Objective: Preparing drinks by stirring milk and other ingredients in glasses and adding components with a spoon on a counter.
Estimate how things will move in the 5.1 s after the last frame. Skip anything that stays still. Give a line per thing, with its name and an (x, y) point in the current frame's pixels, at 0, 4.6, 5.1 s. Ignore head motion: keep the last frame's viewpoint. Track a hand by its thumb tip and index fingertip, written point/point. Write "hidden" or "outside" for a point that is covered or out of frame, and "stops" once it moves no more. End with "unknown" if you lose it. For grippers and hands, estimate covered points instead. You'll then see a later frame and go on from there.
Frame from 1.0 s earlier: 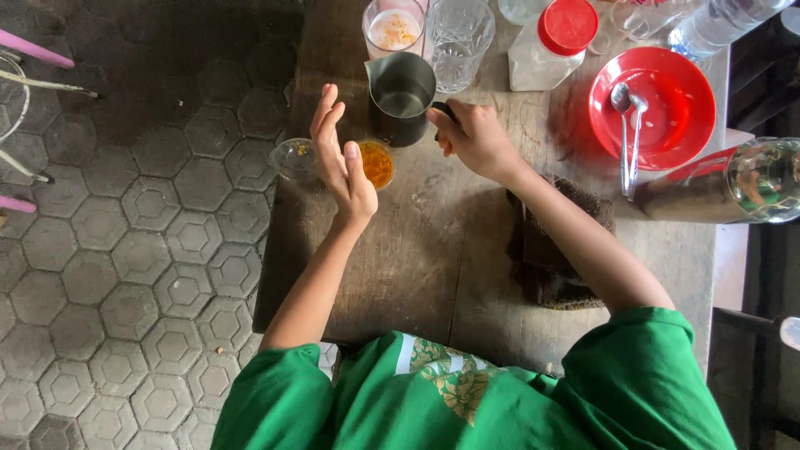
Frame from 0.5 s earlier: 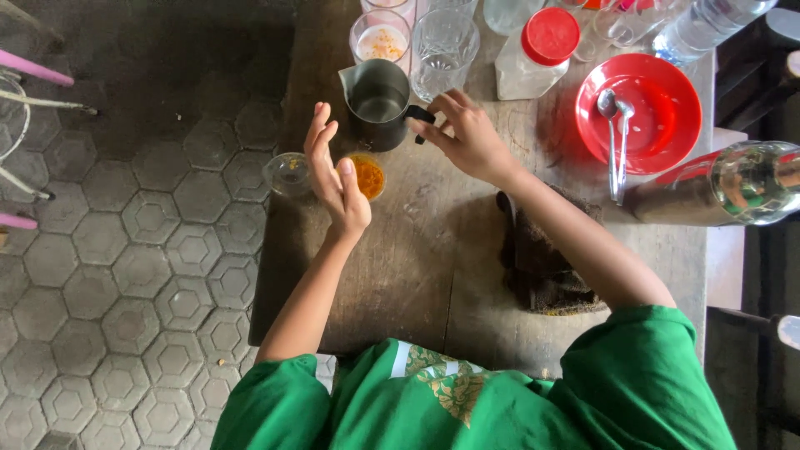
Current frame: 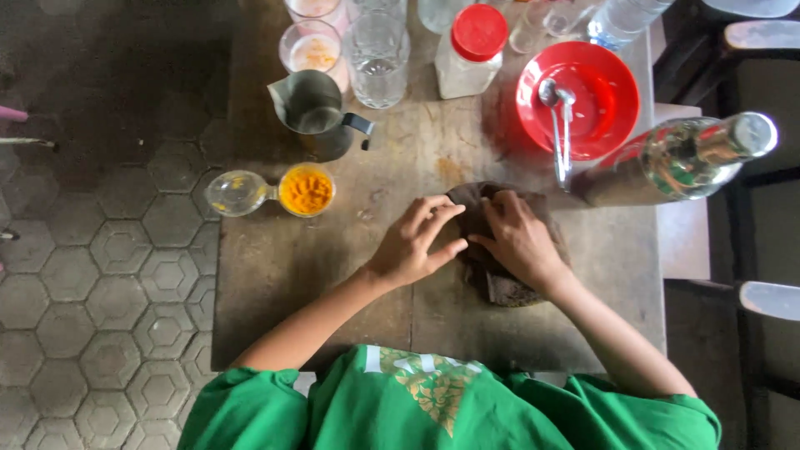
brown cloth: (506, 247) (505, 202) (472, 212)
left hand: (461, 241)/(458, 205) (390, 319)/(365, 297) (449, 170)/(452, 150)
right hand: (479, 241)/(487, 203) (488, 273)/(530, 250) (458, 190)/(459, 164)

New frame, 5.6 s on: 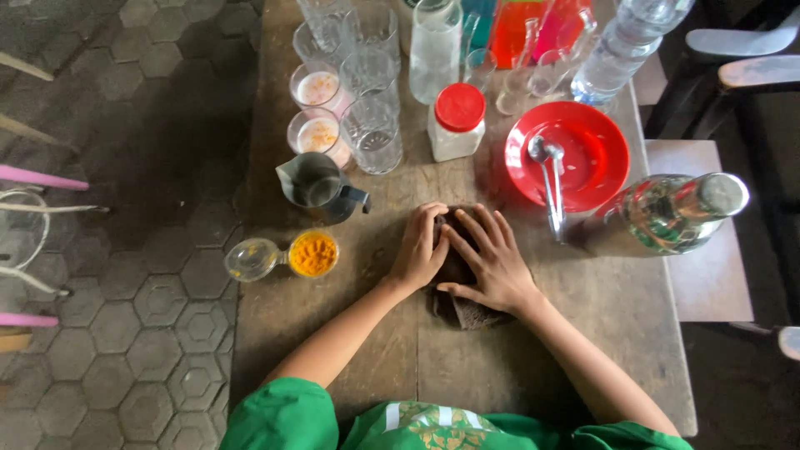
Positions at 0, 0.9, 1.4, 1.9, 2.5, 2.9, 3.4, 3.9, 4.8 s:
brown cloth: (470, 273) (470, 278) (468, 279) (468, 279) (468, 279) (468, 279) (468, 279) (468, 279) (611, 340)
clear plastic jar of white powder: (455, 132) (455, 132) (451, 141) (443, 154) (452, 161) (446, 165) (463, 165) (481, 165) (481, 165)
red jar lid: (460, 106) (460, 106) (456, 118) (446, 130) (456, 141) (452, 140) (470, 141) (491, 143) (491, 143)
tall frosted glass carafe: (435, 51) (435, 51) (435, 51) (435, 51) (433, 67) (480, 77) (444, 153) (404, 201) (423, 209)
left hand: (445, 232)/(448, 213) (437, 224)/(438, 209) (451, 192)/(419, 157) (462, 178)/(418, 138) (467, 178)/(422, 133) (467, 177)/(424, 140) (460, 219)/(422, 166) (428, 236)/(371, 194) (445, 243)/(396, 195)
right hand: (439, 287)/(444, 227) (451, 166)/(495, 117) (430, 157)/(477, 93) (438, 66)/(481, 24) (418, 71)/(460, 5) (464, 71)/(544, 14) (427, 174)/(512, 85) (396, 228)/(429, 138) (609, 348)/(568, 322)

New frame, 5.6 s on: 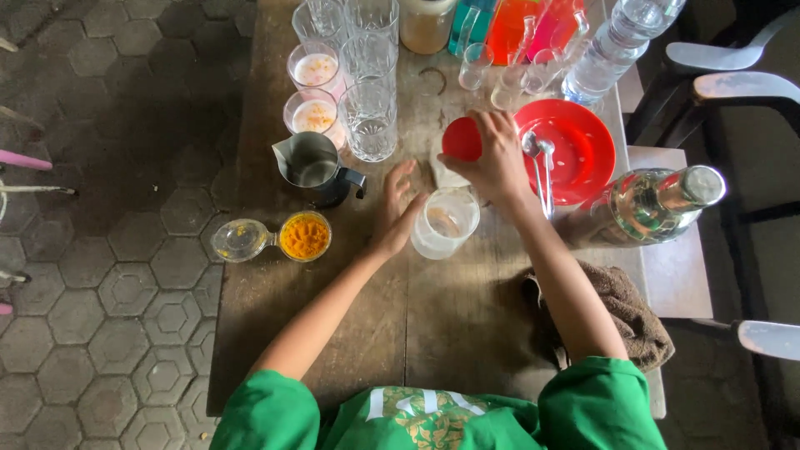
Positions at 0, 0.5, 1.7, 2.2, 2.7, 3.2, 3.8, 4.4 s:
clear plastic jar of white powder: (458, 162) (441, 164) (439, 168) (438, 169) (444, 161) (440, 159) (439, 155) (424, 162)
red jar lid: (464, 139) (450, 144) (445, 147) (446, 147) (480, 103) (471, 126) (470, 137) (470, 137)
long metal spoon: (538, 172) (538, 172) (538, 172) (538, 172) (538, 172) (538, 172) (537, 156) (541, 173)
left hand: (424, 196)/(410, 160) (451, 191)/(438, 135) (442, 193)/(426, 139) (439, 193)/(427, 136) (445, 192)/(424, 135) (442, 189)/(420, 136) (444, 187)/(421, 137) (432, 192)/(397, 153)
right hand: (447, 166)/(468, 117) (424, 170)/(454, 130) (432, 171)/(439, 134) (436, 179)/(419, 123) (458, 123)/(472, 79) (462, 139)/(460, 112) (517, 183)/(520, 172) (532, 209)/(541, 188)

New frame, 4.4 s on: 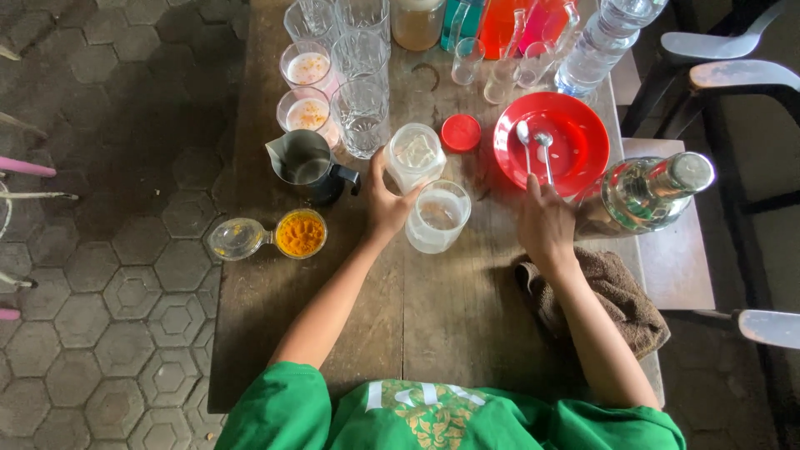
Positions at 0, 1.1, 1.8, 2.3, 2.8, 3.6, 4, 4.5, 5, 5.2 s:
clear plastic jar of white powder: (415, 157) (412, 171) (412, 171) (407, 194) (395, 209) (389, 207) (392, 207) (400, 202) stops
tall frosted glass carafe: (438, 216) (438, 216) (463, 203) stops
long metal spoon: (528, 165) (528, 161) (490, 133) (532, 151) (420, 228) (411, 217) (481, 217) (552, 228) (529, 244) (544, 238)
left hand: (423, 187)/(387, 149) (435, 194)/(388, 163) (440, 185)/(387, 169) (426, 213)/(377, 181) (408, 226)/(363, 193) (400, 224)/(358, 191) (403, 227)/(361, 190) (413, 228)/(371, 188) stops
right hand: (524, 202)/(532, 182) (564, 200)/(561, 187) (523, 175)/(518, 163) (574, 194)/(573, 184) (461, 247)/(455, 239) (463, 230)/(450, 226) (556, 228)/(544, 224) (615, 269)/(612, 260) (588, 290)/(568, 276) (605, 280)/(598, 270)

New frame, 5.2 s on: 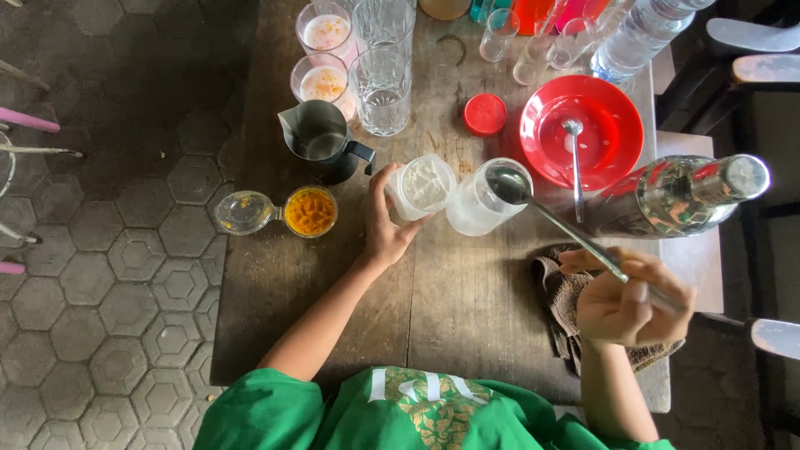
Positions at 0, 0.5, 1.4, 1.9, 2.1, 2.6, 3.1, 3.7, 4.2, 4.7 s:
long metal spoon: (581, 240) (448, 208) (472, 213) (596, 235) (541, 234) (535, 230) (487, 244) (441, 217) (455, 213) (579, 222)
right hand: (638, 287)/(632, 276) (460, 225)/(457, 216) (506, 231)/(495, 221) (651, 278)/(642, 265) (595, 302)/(576, 285) (579, 296)/(559, 280) (519, 280)/(516, 264) (456, 230)/(453, 222) (484, 227)/(475, 219) (636, 250)/(628, 244)

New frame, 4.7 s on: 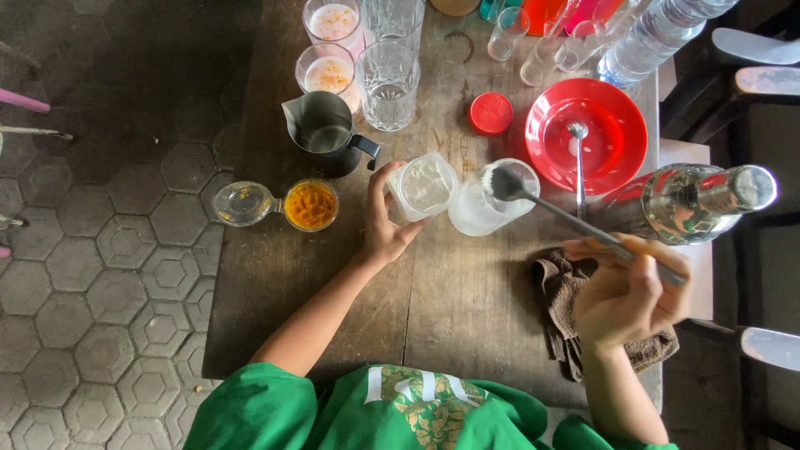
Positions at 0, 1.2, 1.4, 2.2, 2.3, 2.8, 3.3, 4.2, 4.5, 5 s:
tall frosted glass carafe: (494, 198) (494, 198) (494, 198) (494, 198) (494, 198) (494, 198) (494, 198) (491, 175) (488, 169) (484, 167)
long metal spoon: (585, 228) (486, 228) (465, 212) (470, 214) (479, 217) (596, 242) (604, 238) (524, 159) (528, 157) (530, 194)
left hand: (431, 213)/(395, 165) (434, 214)/(397, 164) (433, 213)/(396, 164) (432, 213)/(397, 165) (433, 213)/(395, 164) (434, 215)/(397, 165) (435, 215)/(397, 166) (444, 215)/(397, 167) (445, 216)/(398, 168) (421, 221)/(381, 177)
right hand: (641, 257)/(634, 251) (516, 251)/(511, 239) (478, 227)/(480, 217) (485, 231)/(482, 222) (508, 235)/(499, 225) (652, 286)/(646, 270) (661, 292)/(652, 278) (558, 191)/(550, 184) (568, 185)/(558, 178) (598, 202)/(589, 199)

